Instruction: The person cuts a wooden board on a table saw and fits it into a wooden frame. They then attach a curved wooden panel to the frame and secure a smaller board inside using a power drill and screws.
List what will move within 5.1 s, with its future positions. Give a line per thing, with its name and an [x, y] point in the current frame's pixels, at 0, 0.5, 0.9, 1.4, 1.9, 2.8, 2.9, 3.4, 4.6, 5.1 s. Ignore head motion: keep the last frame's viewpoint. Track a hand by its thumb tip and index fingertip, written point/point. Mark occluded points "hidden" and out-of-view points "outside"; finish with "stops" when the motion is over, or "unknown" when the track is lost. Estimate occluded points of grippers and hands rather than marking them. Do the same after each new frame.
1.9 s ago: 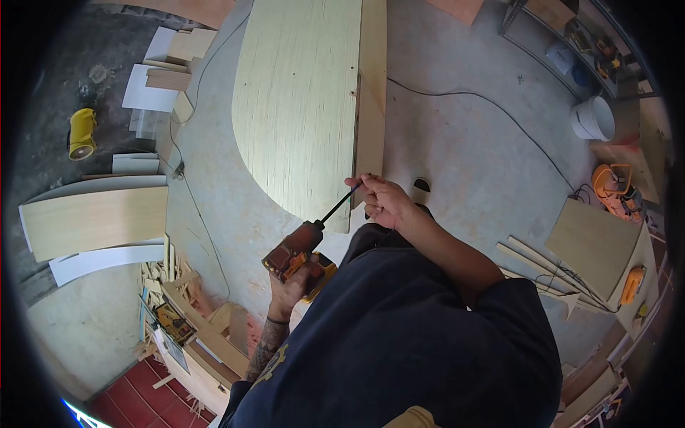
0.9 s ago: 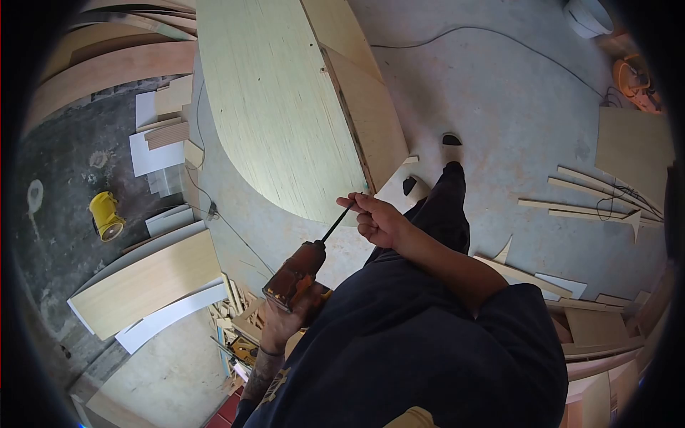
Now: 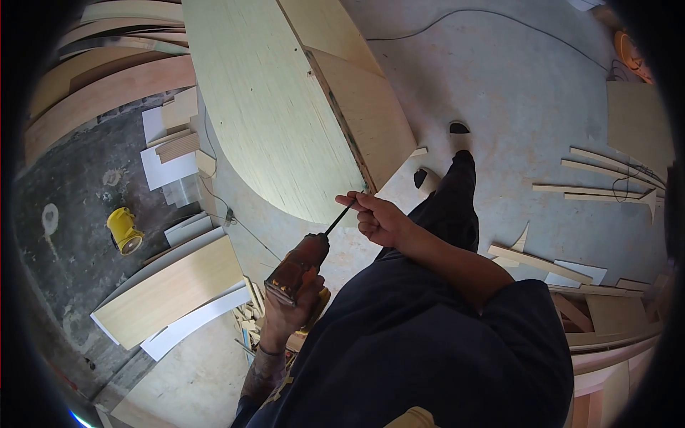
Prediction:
red and yellow cordless drill: [300, 270] [303, 266] [302, 265] [297, 258] [296, 260] [299, 260] [299, 260] [296, 253] [302, 245] [300, 249]
black screw: [356, 198] [357, 198] [357, 197] [363, 191] [363, 188] [363, 188] [362, 188] [364, 186] [362, 176] [362, 179]
left hand: [320, 283]/[311, 253] [323, 279]/[315, 250] [322, 279]/[315, 247] [315, 272]/[310, 244] [317, 273]/[309, 241] [318, 272]/[313, 247] [319, 273]/[312, 251] [315, 270]/[309, 241] [320, 262]/[317, 245] [316, 269]/[318, 253]
right hand: [360, 195]/[353, 197] [360, 196]/[352, 199] [359, 194]/[351, 198] [379, 186]/[373, 198] stops

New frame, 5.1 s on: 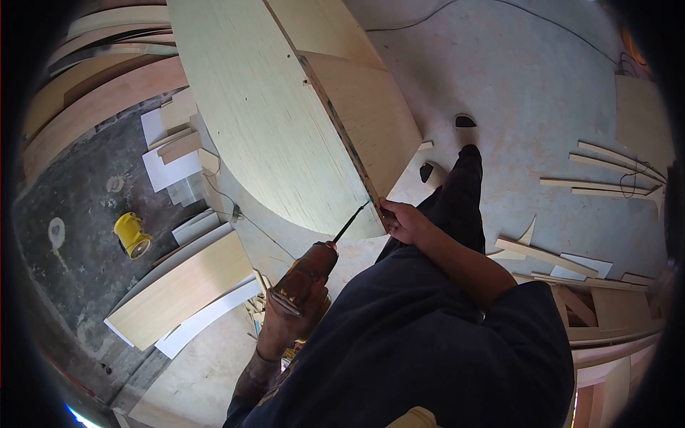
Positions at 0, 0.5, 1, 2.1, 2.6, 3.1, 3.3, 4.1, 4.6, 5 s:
red and yellow cordless drill: [306, 277] [307, 278] [303, 277] [309, 278] [310, 275] [316, 269] [316, 266] [321, 264] stops
left hand: [323, 296]/[325, 282] [324, 291]/[320, 275] [321, 287]/[317, 269] [326, 286]/[321, 275] [328, 283]/[323, 273] [335, 275]/[330, 263] [334, 274]/[328, 261] [340, 271]/[335, 259] [343, 275]/[336, 264] [344, 276]/[337, 266]

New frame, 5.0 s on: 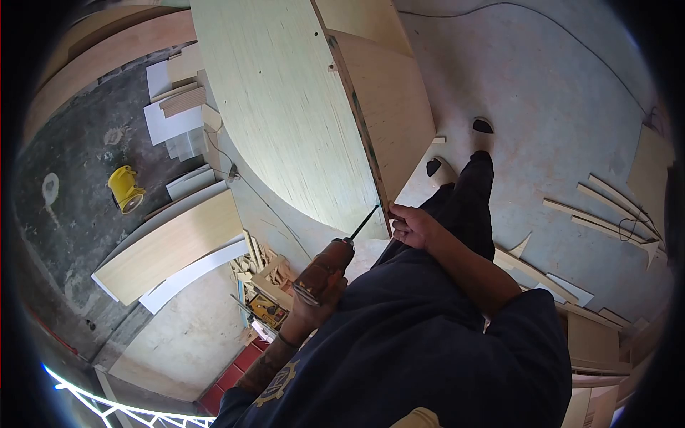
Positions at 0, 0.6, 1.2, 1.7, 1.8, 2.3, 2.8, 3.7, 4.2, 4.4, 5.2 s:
red and yellow cordless drill: [325, 271] [321, 267] [318, 266] [314, 266] [305, 256] [257, 175] [241, 139] [227, 118] [232, 124] [233, 124] [239, 125]
black screw: hidden hidden hidden [406, 119] [401, 112] [350, 88] [345, 88] [344, 89] [317, 57] stops
left hand: [344, 283]/[337, 270] [341, 282]/[335, 256] [344, 284]/[331, 255] [346, 289]/[333, 256] [336, 278]/[325, 249] [270, 184]/[269, 167] [254, 145]/[254, 131] [246, 118]/[246, 92] [252, 127]/[250, 100] [254, 127]/[252, 104] [257, 121]/[257, 115]
right hand: [390, 205]/[387, 211] [391, 203]/[389, 212] [414, 148]/[406, 139] [403, 104]/[395, 107] [389, 94]/[382, 98] [313, 70]/[311, 85] [316, 75]/[314, 92] [321, 74]/[320, 89] [341, 40]/[330, 35] stops

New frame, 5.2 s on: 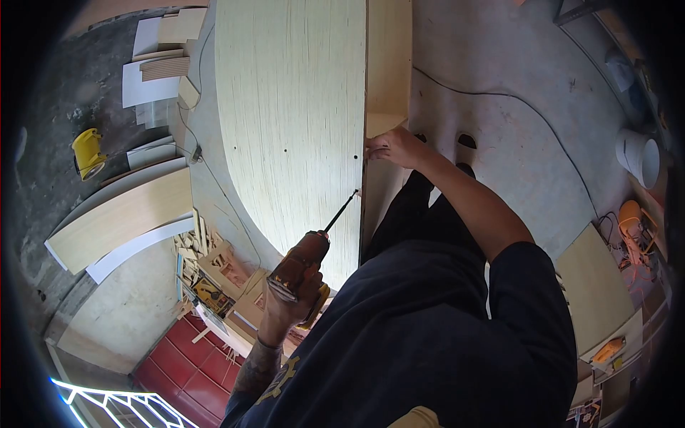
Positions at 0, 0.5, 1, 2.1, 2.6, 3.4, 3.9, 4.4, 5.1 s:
red and yellow cordless drill: [300, 266] [304, 263] [309, 262] [314, 252] [312, 252] [315, 264] [331, 299] [439, 301] [559, 373]
left hand: [318, 274]/[313, 261] [321, 271]/[316, 255] [326, 269]/[320, 251] [333, 261]/[326, 236] [332, 258]/[326, 243] [334, 274]/[320, 245] [358, 304]/[335, 281] [441, 316]/[444, 299] [544, 387]/[569, 384]
right hand: [371, 158]/[363, 147] [370, 166]/[363, 146] [369, 166]/[364, 145] [370, 163]/[363, 146] [371, 163]/[364, 145] [381, 160]/[379, 136] [391, 198]/[388, 181] [472, 299]/[481, 264] [557, 376]/[562, 364]

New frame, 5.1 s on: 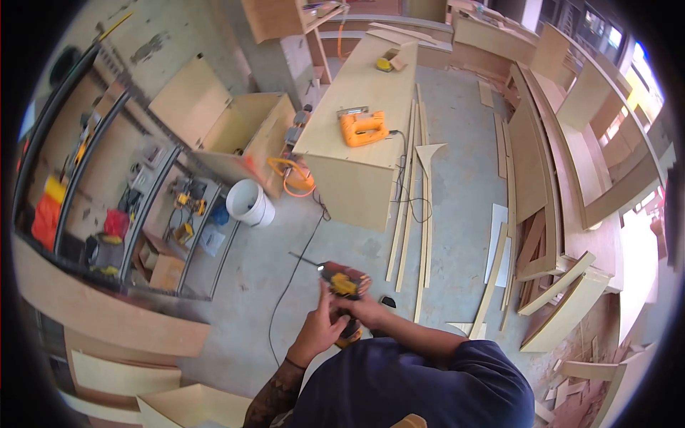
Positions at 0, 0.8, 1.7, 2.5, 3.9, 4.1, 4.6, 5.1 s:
red and yellow cordless drill: [344, 284] [451, 320] [518, 244] hidden hidden [490, 82] [469, 82] [456, 119]
black screw: hidden hidden hidden hidden [385, 49] [389, 39] [445, 69] [525, 134]
left hand: [346, 316]/[319, 280] [365, 174]/[366, 167] [436, 109]/[434, 105] [384, 60]/[384, 60] [385, 50]/[386, 50] [390, 40]/[390, 41] [442, 48]/[445, 48] [530, 141]/[528, 138]
right hand: [332, 300]/[329, 295] [436, 327]/[440, 330] [508, 241]/[508, 250] [523, 134]/[523, 127] [497, 84]/[494, 82] [491, 81]/[487, 79] [470, 86]/[465, 86] [467, 120]/[461, 121]

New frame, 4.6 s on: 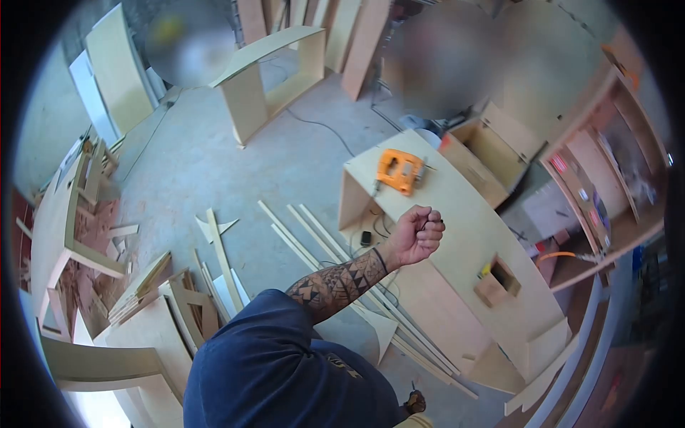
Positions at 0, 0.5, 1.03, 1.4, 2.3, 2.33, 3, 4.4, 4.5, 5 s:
red and yellow cordless drill: [415, 402] [362, 293] [282, 186] [253, 127] [251, 74] [253, 73] [273, 45] [269, 32] [270, 33] [282, 37]
black screw: [405, 231] [235, 195] [198, 175] [203, 140] [218, 66] [220, 65] [242, 41] [256, 27] [259, 28] [275, 36]
left hand: [428, 209]/[428, 218] [228, 190]/[231, 196] [194, 177]/[199, 172] [194, 142]/[198, 140] [218, 66]/[221, 66] [220, 65]/[223, 65] [243, 41]/[245, 41] [275, 35]/[270, 37] [276, 33]/[270, 36] [285, 37]/[281, 40]
right hand: [407, 397]/[413, 390] [351, 309]/[357, 302] [274, 196]/[280, 191] [245, 136]/[247, 133] [244, 80]/[246, 78] [246, 78]/[248, 77] [268, 49]/[269, 49] [271, 31]/[268, 36] [274, 27]/[268, 32] [273, 43]/[270, 46]

